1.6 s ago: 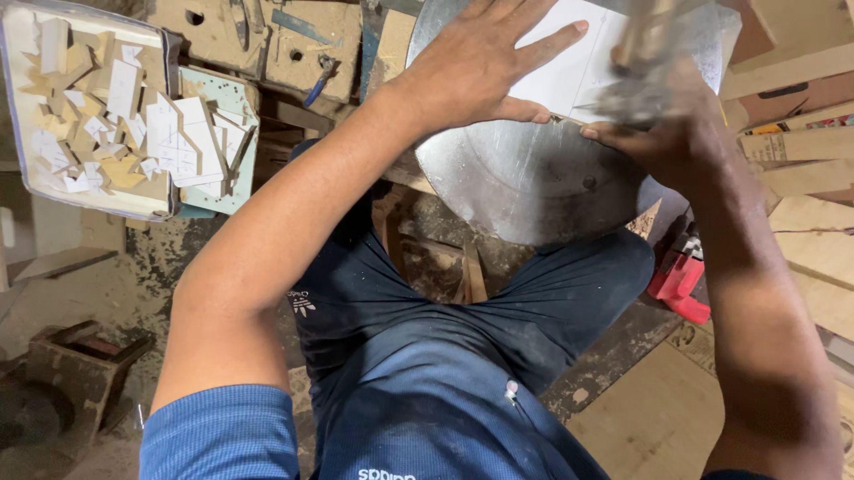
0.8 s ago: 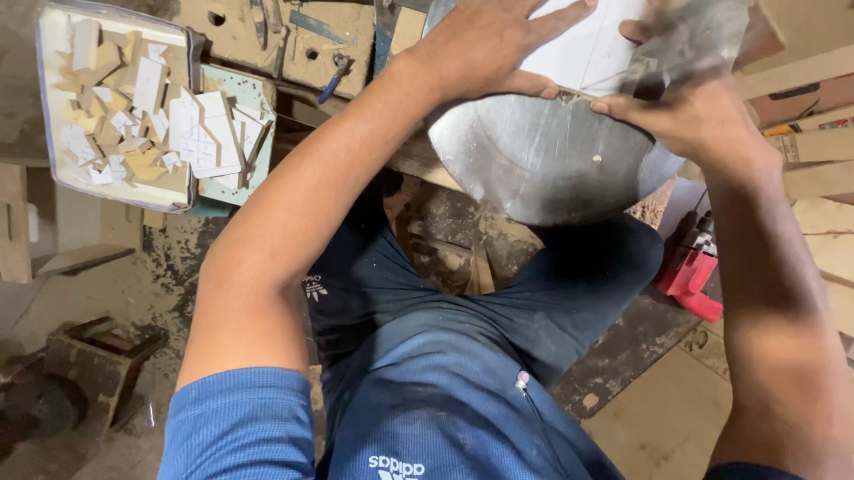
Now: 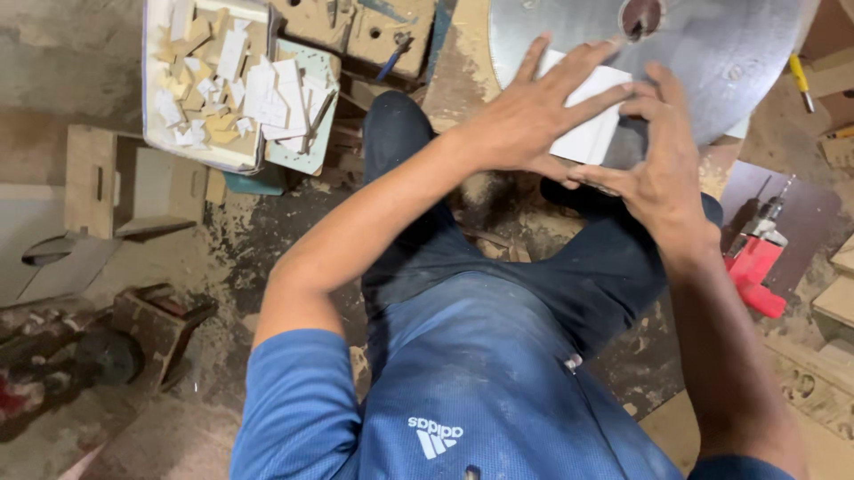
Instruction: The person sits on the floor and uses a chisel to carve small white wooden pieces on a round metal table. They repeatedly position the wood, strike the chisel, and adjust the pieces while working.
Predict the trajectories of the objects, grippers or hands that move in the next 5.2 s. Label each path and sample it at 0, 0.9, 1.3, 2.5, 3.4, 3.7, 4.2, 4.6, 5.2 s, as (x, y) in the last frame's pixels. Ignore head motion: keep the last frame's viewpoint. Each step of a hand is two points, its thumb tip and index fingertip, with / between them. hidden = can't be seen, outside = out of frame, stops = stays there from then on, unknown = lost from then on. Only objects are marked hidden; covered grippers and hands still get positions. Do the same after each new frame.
white rectangular board with faint lines: (584, 109) (319, 98) (267, 96) (275, 67) stops
white angular wood piece with blue markings: (263, 93) hidden hidden (617, 94) (632, 76) (634, 68) (636, 66) stops
right hand: (572, 167)/(623, 106) (568, 194)/(592, 166) (566, 198)/(572, 183) (640, 125)/(661, 99) (665, 84)/(663, 57) (666, 77)/(663, 52) (664, 72)/(662, 50) (666, 67)/(662, 50) (670, 66)/(663, 45)

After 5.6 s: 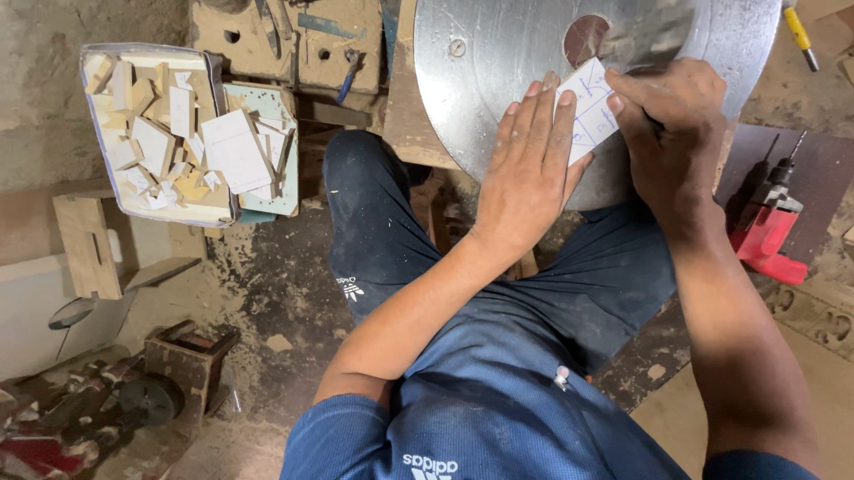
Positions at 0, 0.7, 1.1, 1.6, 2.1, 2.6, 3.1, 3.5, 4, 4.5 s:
white angular wood piece with blue markings: (586, 108) (585, 108) (584, 103) (588, 104) (585, 90) (588, 95) (588, 95) (590, 97) (582, 93) (574, 86)
left hand: (587, 160)/(564, 93) (585, 159)/(563, 93) (581, 152)/(560, 89) (581, 154)/(565, 88) (582, 144)/(561, 84) (583, 142)/(563, 81) (576, 145)/(563, 80) (575, 150)/(569, 79) (562, 143)/(569, 69) (544, 129)/(580, 55)
right hand: (622, 106)/(614, 87) (622, 105)/(613, 85) (621, 104)/(612, 83) (622, 101)/(615, 78) (619, 90)/(614, 79) (622, 94)/(613, 76) (623, 92)/(615, 73) (616, 87)/(623, 58) (620, 97)/(618, 45) (601, 101)/(616, 69)

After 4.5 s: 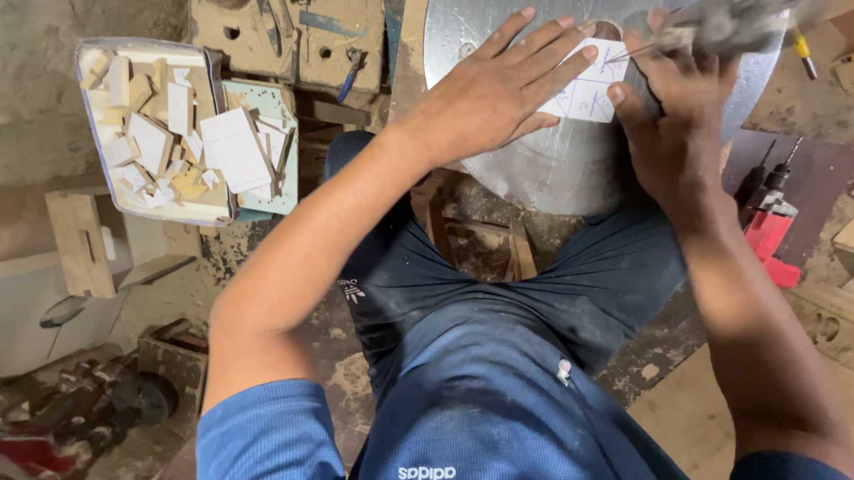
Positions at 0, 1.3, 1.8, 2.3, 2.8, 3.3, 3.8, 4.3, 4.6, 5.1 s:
white angular wood piece with blue markings: (587, 80) (569, 66) (572, 73) (573, 76) (580, 74) (573, 71) (574, 70) (590, 59) (601, 57) (612, 48)
left hand: (556, 124)/(593, 49) (520, 49)/(586, 51) (530, 86)/(580, 49) (540, 103)/(585, 45) (545, 107)/(570, 45) (550, 115)/(584, 39) (552, 118)/(580, 42) (577, 111)/(584, 33) (591, 110)/(586, 32) (609, 101)/(585, 32)
right hand: (613, 95)/(628, 64) (553, 115)/(628, 80) (555, 116)/(617, 75) (561, 115)/(627, 67) (578, 111)/(599, 82) (589, 108)/(603, 103) (596, 101)/(607, 101) (627, 86)/(629, 84) (638, 78)/(638, 65) (650, 58)/(664, 37)

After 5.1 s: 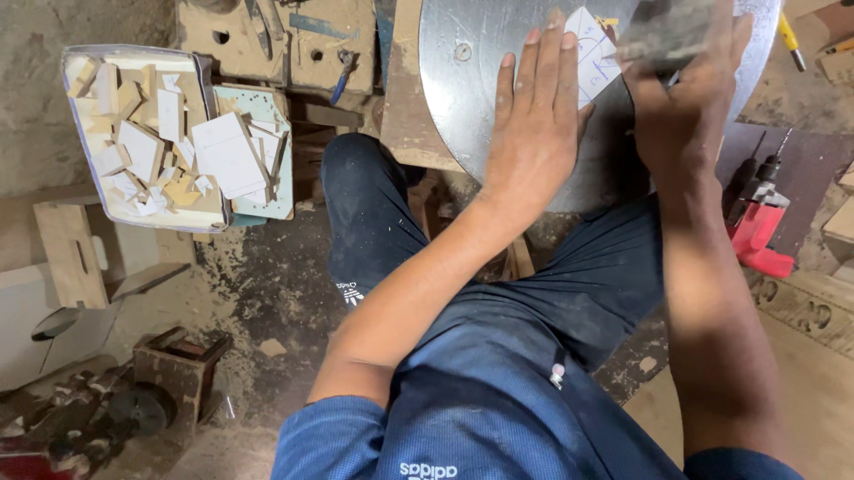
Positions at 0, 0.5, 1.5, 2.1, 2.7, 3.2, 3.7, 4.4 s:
white angular wood piece with blue markings: (588, 56) (584, 52) (586, 43) (585, 47) (577, 53) (567, 39) (569, 66) (586, 83)
left hand: (587, 109)/(560, 41) (591, 98)/(566, 36) (599, 91)/(566, 29) (595, 86)/(563, 27) (576, 98)/(553, 2) (546, 91)/outside (575, 116)/(549, 23) (561, 140)/(549, 52)
right hand: (628, 66)/(641, 44) (634, 45)/(645, 23) (679, 45)/(689, 33) (689, 31)/(689, 23) (619, 88)/(617, 85) (645, 48)/(642, 34) (626, 60)/(634, 30) (619, 88)/(631, 65)

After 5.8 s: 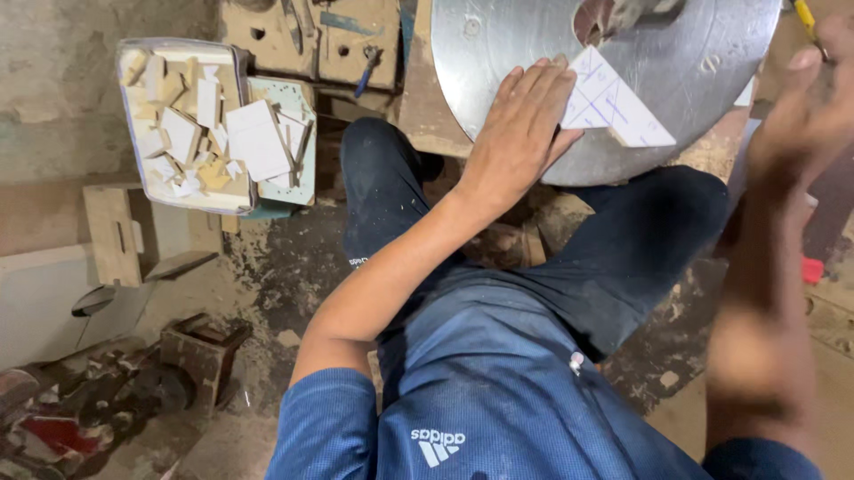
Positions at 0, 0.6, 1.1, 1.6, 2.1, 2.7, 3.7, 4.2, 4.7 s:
white angular wood piece with blue markings: (607, 101) (537, 53) (582, 53) (627, 53) (593, 97) (590, 87) (592, 83) stops
left hand: (581, 130)/(572, 71) (554, 80)/(528, 43) unknown

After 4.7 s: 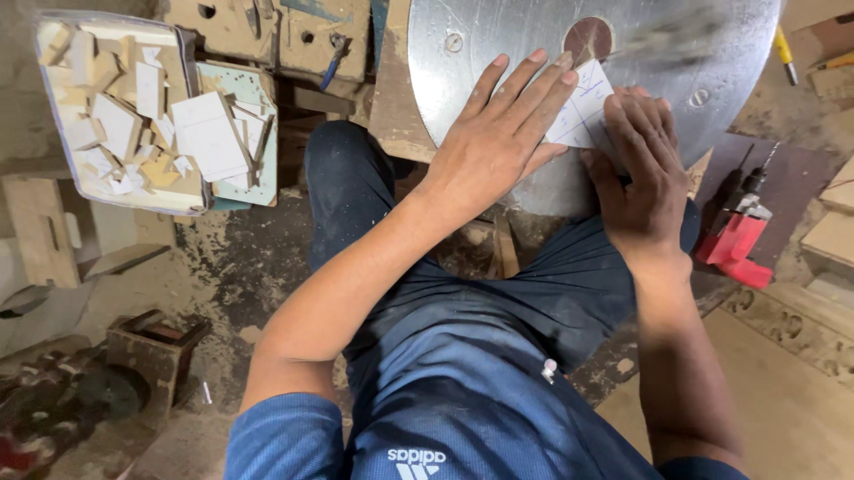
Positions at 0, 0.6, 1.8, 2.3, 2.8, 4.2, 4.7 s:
white angular wood piece with blue markings: (586, 112) (581, 108) (585, 109) (585, 106) (588, 105) (364, 16) hidden
left hand: (562, 151)/(568, 74) (557, 149)/(567, 71) (560, 145)/(569, 69) (560, 144)/(571, 66) (561, 141)/(575, 63) (386, 35)/(362, 5) outside

